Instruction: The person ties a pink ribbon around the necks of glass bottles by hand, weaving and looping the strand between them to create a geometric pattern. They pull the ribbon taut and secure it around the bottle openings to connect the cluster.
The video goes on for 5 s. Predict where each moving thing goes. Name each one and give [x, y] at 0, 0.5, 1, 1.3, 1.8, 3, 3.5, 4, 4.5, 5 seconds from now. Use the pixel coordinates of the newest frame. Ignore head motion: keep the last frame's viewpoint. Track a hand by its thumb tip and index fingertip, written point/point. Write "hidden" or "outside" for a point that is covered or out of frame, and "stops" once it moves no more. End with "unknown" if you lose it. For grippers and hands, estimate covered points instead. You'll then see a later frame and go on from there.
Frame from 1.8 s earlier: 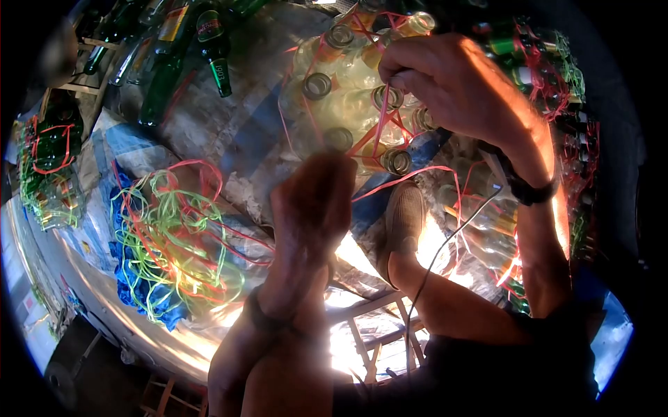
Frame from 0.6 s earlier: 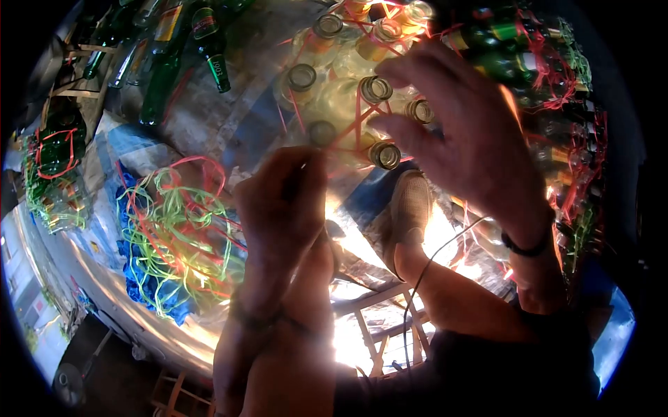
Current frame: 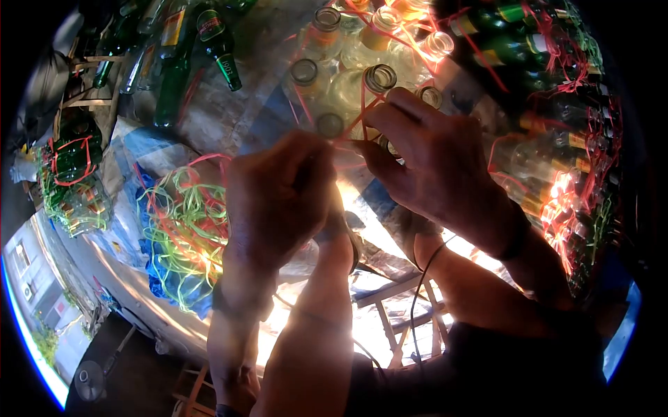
pink ribbon: [353, 125] [359, 121] [360, 121] [357, 126] [356, 128] [363, 112] [363, 120] [390, 131] [399, 125] [396, 118]
left hand: [327, 147]/[324, 148] [328, 127]/[328, 125] [335, 95]/[326, 91] [330, 91]/[321, 82] [320, 98]/[321, 84] [309, 98]/[301, 102] [308, 102]/[313, 105] [347, 148]/[353, 153] [362, 153]/[363, 146] [355, 151]/[360, 138]
right hand: [367, 145]/[378, 124] [367, 138]/[379, 121] [372, 140]/[377, 125] [373, 140]/[374, 123] [371, 143]/[375, 123] [378, 150]/[371, 130] [375, 155]/[385, 122] [425, 139]/[416, 107] [426, 122]/[411, 86] [430, 116]/[423, 81]

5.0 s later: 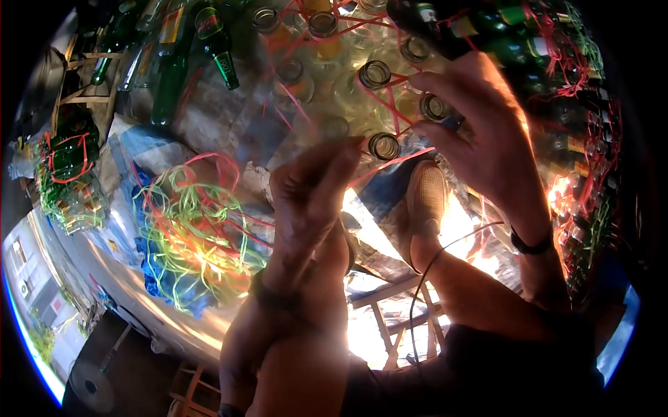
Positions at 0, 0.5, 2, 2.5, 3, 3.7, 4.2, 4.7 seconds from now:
pink ribbon: [395, 120] [356, 142] [339, 142] [343, 140] [353, 138] [359, 134] [365, 129] [373, 124]
left hand: [352, 153]/[357, 139] [351, 155]/[354, 140] [343, 132]/[345, 136] [347, 128]/[352, 131] [353, 133]/[354, 139] [349, 139]/[355, 143] stops
right hand: [429, 119]/[422, 83] [397, 140]/[383, 130] [389, 135]/[358, 132] [388, 129]/[364, 125] [388, 119]/[365, 113] [375, 122]/[371, 110] [403, 101]/[386, 90] [419, 87]/[404, 78]

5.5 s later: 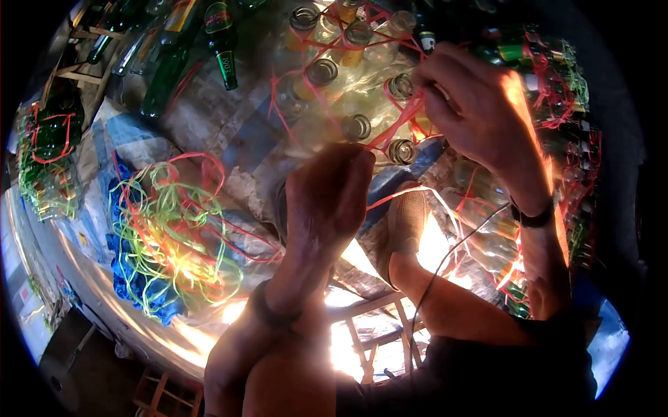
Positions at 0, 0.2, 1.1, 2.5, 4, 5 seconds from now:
pink ribbon: [390, 130] [390, 130] [382, 124] [372, 126] [375, 120] [357, 131]
left hand: [367, 155]/[365, 154] [369, 153]/[367, 153] [361, 158]/[365, 161] [339, 145]/[344, 140] [328, 108]/[325, 101] [309, 114]/[305, 111]
right hand: [429, 84]/[427, 78] [429, 78]/[427, 70] [402, 57]/[388, 57] [383, 140]/[386, 79] [382, 145]/[373, 132] [422, 146]/[442, 108]

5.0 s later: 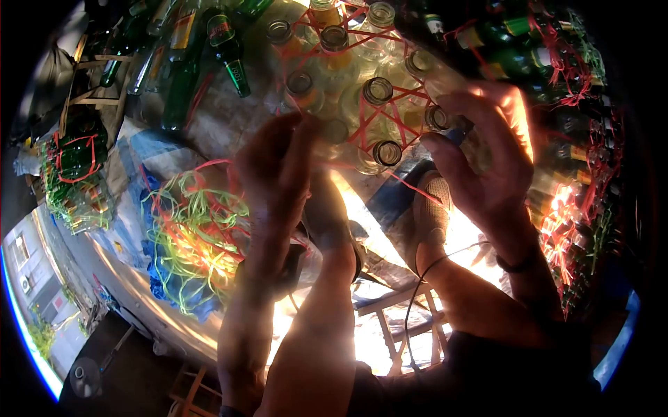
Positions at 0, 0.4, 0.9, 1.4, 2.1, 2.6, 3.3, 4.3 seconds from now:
bundle of clear glass bottles: [355, 83] [353, 82] [356, 86] [352, 81] [347, 78] [339, 74] stops
pink ribbon: [361, 129] [364, 128] [382, 126] [388, 114] [387, 113] [355, 137] [335, 128] [336, 129]
left hand: [310, 119]/[309, 115] [308, 123]/[314, 120] [333, 142]/[337, 135] [347, 150]/[351, 140] [345, 144]/[348, 135] [341, 140]/[347, 134] [341, 128]/[343, 131] [343, 125]/[346, 130]
right hand: [424, 139]/[437, 97] [422, 129]/[429, 102] [438, 107]/[437, 78] [442, 82]/[424, 42] [460, 78]/[443, 46] [412, 111]/[372, 105] [386, 113]/[356, 120] [383, 111]/[338, 108]

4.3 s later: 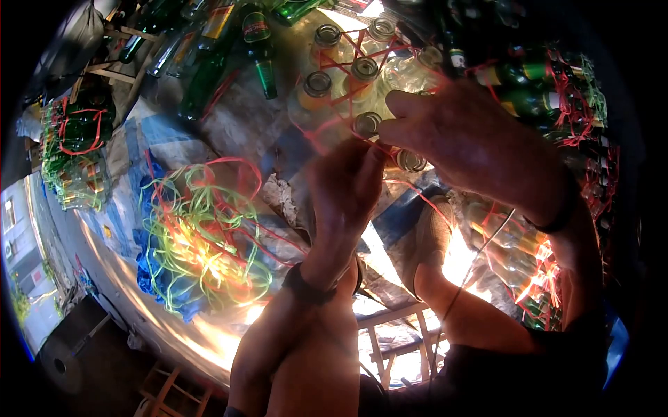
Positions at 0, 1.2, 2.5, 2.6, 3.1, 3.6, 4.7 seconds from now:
pink ribbon: [378, 144] [411, 138] [407, 127] [405, 127] [403, 127] [400, 128] [392, 126]
left hand: [383, 142]/[381, 147] [388, 146]/[387, 153] [390, 151]/[393, 151] [393, 149]/[395, 148] [382, 156]/[390, 151] [377, 147]/[376, 143] [361, 142]/[346, 118]
right hand: [425, 135]/[388, 125] [451, 113]/[461, 110] [441, 72]/[442, 68] [436, 74]/[436, 68] [426, 73]/[425, 79] [419, 80]/[417, 87] [435, 160]/[446, 135]

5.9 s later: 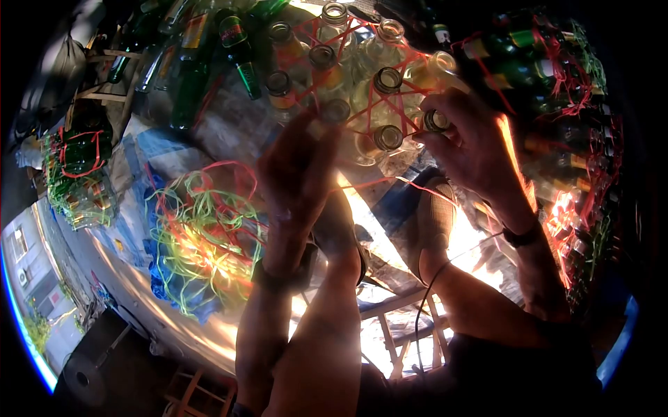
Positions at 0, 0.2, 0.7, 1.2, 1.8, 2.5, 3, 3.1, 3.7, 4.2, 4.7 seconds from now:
bundle of clear glass bottles: [357, 83] [358, 86] [345, 92] stops
pink ribbon: [363, 115] [364, 117] [381, 139] [379, 173] [346, 172] [375, 157] [384, 147] [386, 150] [394, 105] [384, 107] [383, 113]
left hand: [333, 132]/[320, 107] [337, 136]/[324, 115] [358, 157]/[348, 138] [343, 155]/[336, 139] [343, 182]/[328, 143] [351, 161]/[370, 136] [369, 153]/[380, 134] [367, 148]/[378, 133] [372, 120]/[367, 118] [374, 118]/[359, 128] [376, 113]/[360, 122]
right hand: [420, 132]/[430, 109] [428, 124]/[433, 98] [436, 98]/[424, 69] [419, 174]/[417, 162] [354, 174]/[352, 182] [371, 179]/[370, 186] [384, 190]/[378, 194] [389, 208]/[385, 208] [416, 107]/[417, 117] [409, 98]/[410, 94] [396, 115]/[404, 113]

